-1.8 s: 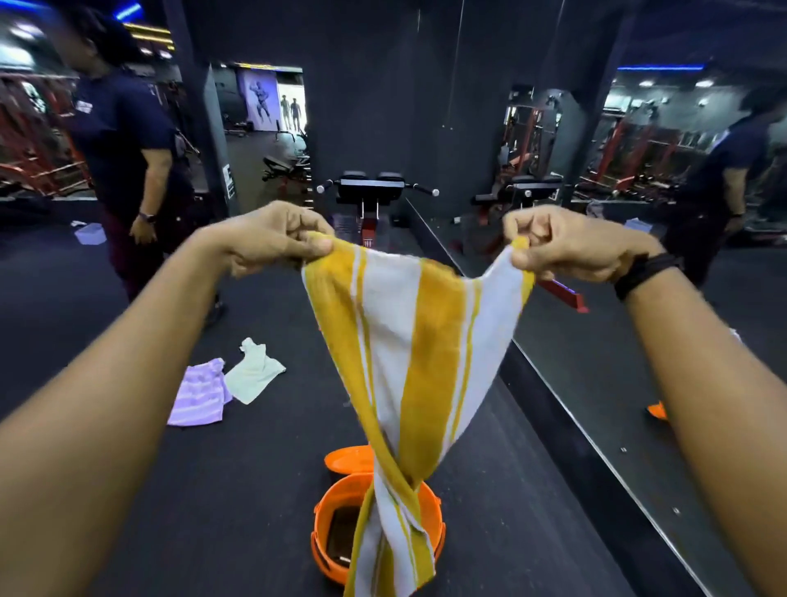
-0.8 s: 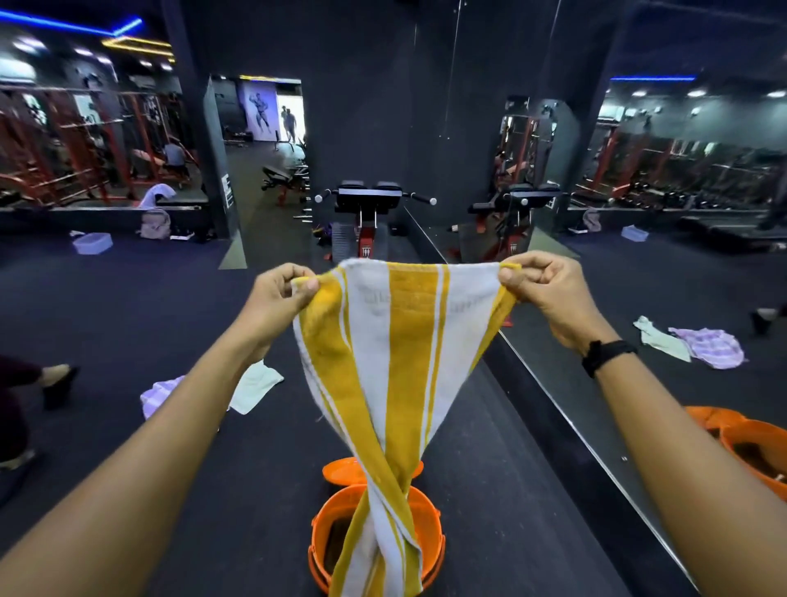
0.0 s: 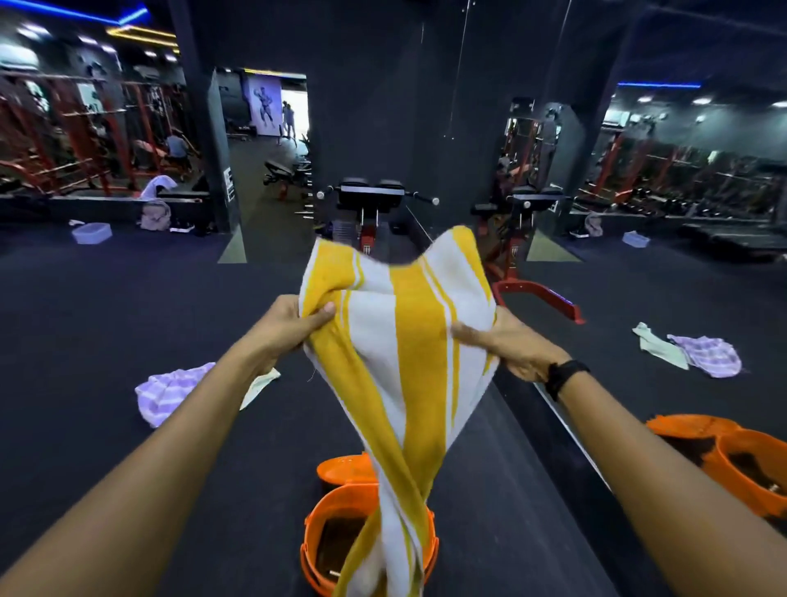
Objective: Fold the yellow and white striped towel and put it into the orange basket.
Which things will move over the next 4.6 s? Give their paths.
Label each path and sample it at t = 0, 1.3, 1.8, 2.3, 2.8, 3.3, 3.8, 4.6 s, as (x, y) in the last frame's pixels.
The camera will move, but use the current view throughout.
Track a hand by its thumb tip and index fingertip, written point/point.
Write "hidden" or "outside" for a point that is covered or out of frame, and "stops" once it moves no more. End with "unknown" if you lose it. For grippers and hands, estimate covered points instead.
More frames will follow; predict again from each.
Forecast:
yellow and white striped towel: (400, 382) (410, 357) (402, 357) (447, 398) (450, 348) (440, 355) (412, 405) (380, 404)
left hand: (341, 307)/(335, 325) (308, 207)/(323, 238) (329, 220)/(335, 252) (358, 313)/(354, 347) (451, 377)/(419, 373) (356, 293)/(362, 309) (384, 375)/(376, 402) (334, 253)/(377, 261)
right hand: (451, 332)/(439, 313) (512, 257)/(482, 268) (484, 309)/(478, 305) (482, 254)/(478, 267) (498, 205)/(495, 217) (603, 228)/(614, 251) (547, 257)/(554, 259) (444, 399)/(401, 441)

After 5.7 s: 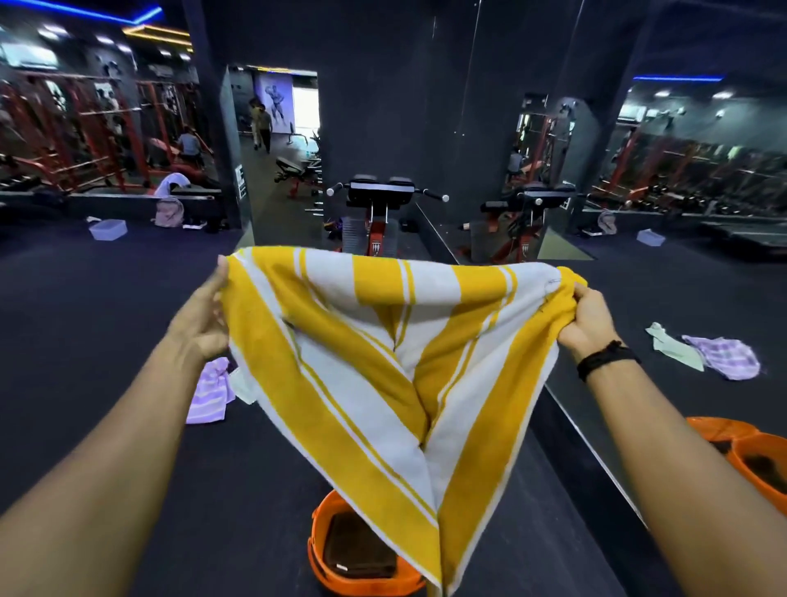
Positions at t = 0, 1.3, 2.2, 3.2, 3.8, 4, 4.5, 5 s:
yellow and white striped towel: (406, 369) (399, 468) (386, 483) (364, 428) (384, 446) (393, 391) (402, 398) (418, 386)
left hand: (276, 281)/(291, 293) (293, 387)/(306, 369) (401, 368)/(394, 374) (334, 322)/(332, 315) (310, 351)/(307, 350) (316, 282)/(315, 274) (337, 311)/(326, 292) (397, 287)/(405, 298)
right hand: (539, 281)/(534, 279) (527, 388)/(509, 377) (405, 373)/(415, 360) (465, 444)/(480, 436) (486, 382)/(489, 367) (506, 306)/(503, 296) (497, 316)/(494, 315) (424, 315)/(419, 293)

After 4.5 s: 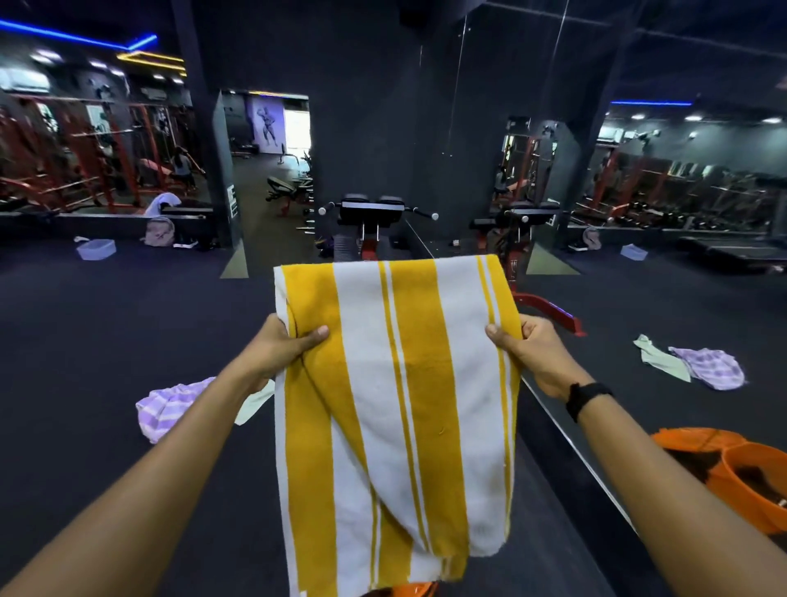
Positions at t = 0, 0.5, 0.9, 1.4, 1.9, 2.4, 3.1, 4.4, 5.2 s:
yellow and white striped towel: (396, 412) (411, 401) (397, 428) (363, 423) (398, 443) (423, 436) (394, 481) (404, 427) (452, 438)
left hand: (332, 328)/(320, 310) (390, 304)/(397, 315) (386, 323)/(389, 323) (383, 340)/(388, 341) (370, 321)/(377, 322) (400, 399)/(405, 396) (394, 410)/(350, 355) (346, 356)/(343, 362) (297, 394)/(288, 377)
right hand: (486, 331)/(483, 330) (416, 331)/(411, 310) (413, 340)/(412, 332) (436, 399)/(452, 383) (416, 392)/(413, 349) (446, 349)/(441, 357) (420, 439)/(427, 389) (450, 441)/(435, 415) (445, 408)/(454, 405)

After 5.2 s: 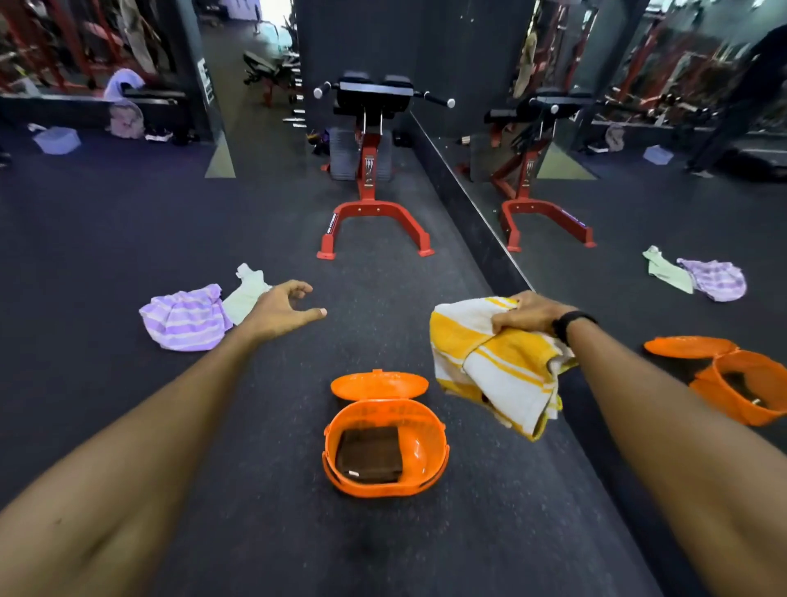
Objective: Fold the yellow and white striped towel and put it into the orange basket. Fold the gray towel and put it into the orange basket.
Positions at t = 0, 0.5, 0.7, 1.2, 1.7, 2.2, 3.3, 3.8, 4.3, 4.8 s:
yellow and white striped towel: (498, 359) (488, 378) (470, 389) (394, 384) (394, 384) hidden hidden hidden hidden hidden
left hand: (324, 312)/(311, 293) (346, 343)/(336, 322) (358, 352)/(349, 335) (357, 381)/(352, 371) (357, 306)/(347, 295) (374, 172)/(359, 161) outside unknown
right hand: (491, 328)/(497, 324) (471, 350)/(486, 339) (451, 367)/(460, 359) (444, 384)/(450, 375) (432, 300)/(437, 292) (456, 170)/(464, 165) outside unknown

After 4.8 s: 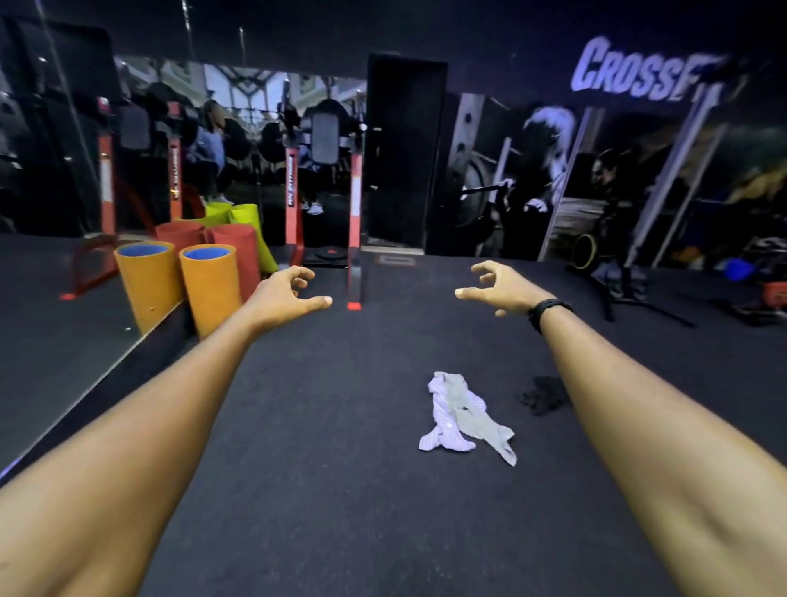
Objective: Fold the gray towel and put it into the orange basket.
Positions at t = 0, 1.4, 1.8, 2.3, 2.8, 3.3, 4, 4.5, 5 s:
gray towel: (477, 418) (477, 418) (477, 418) (477, 418) (477, 418) (481, 405) (524, 264) (533, 230) (465, 237)
left hand: (332, 300)/(315, 279) (493, 246)/(486, 241) (503, 285)/(499, 283) (497, 356)/(493, 353) (481, 414)/(479, 412) (492, 380)/(488, 377) (499, 238)/(493, 233) (475, 178)/(466, 171) (434, 171)/(421, 162)
right hand: (455, 289)/(471, 269) (551, 258)/(562, 256) (546, 298)/(555, 300) (527, 388)/(532, 390) (512, 454)/(522, 458) (523, 398)/(522, 402) (541, 215)/(542, 220) (536, 168)/(538, 172) (471, 165)/(476, 166)

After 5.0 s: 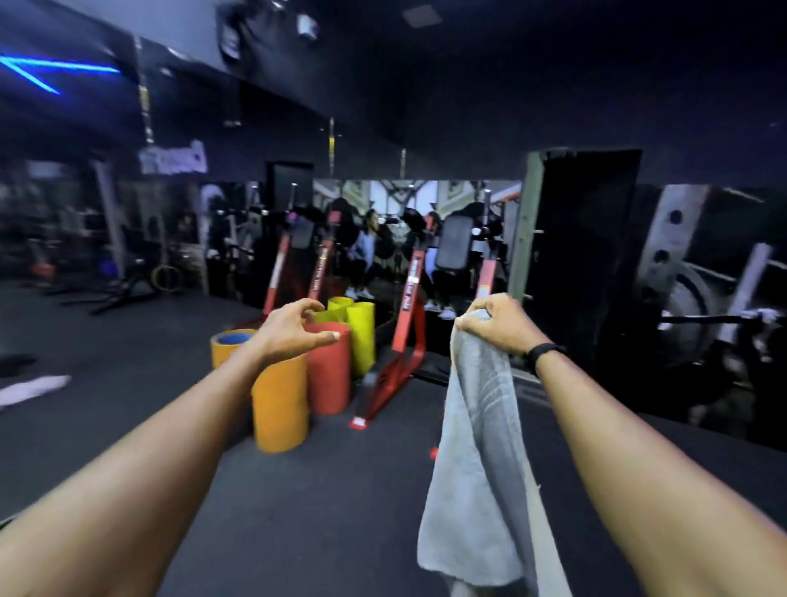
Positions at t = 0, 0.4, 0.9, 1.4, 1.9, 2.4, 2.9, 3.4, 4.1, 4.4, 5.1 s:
gray towel: (482, 474) (294, 457) outside hidden hidden hidden hidden hidden hidden hidden hidden
left hand: (339, 336)/(327, 312) (10, 372)/outside unknown
right hand: (461, 326)/(467, 333) (195, 322)/(201, 330) outside unknown

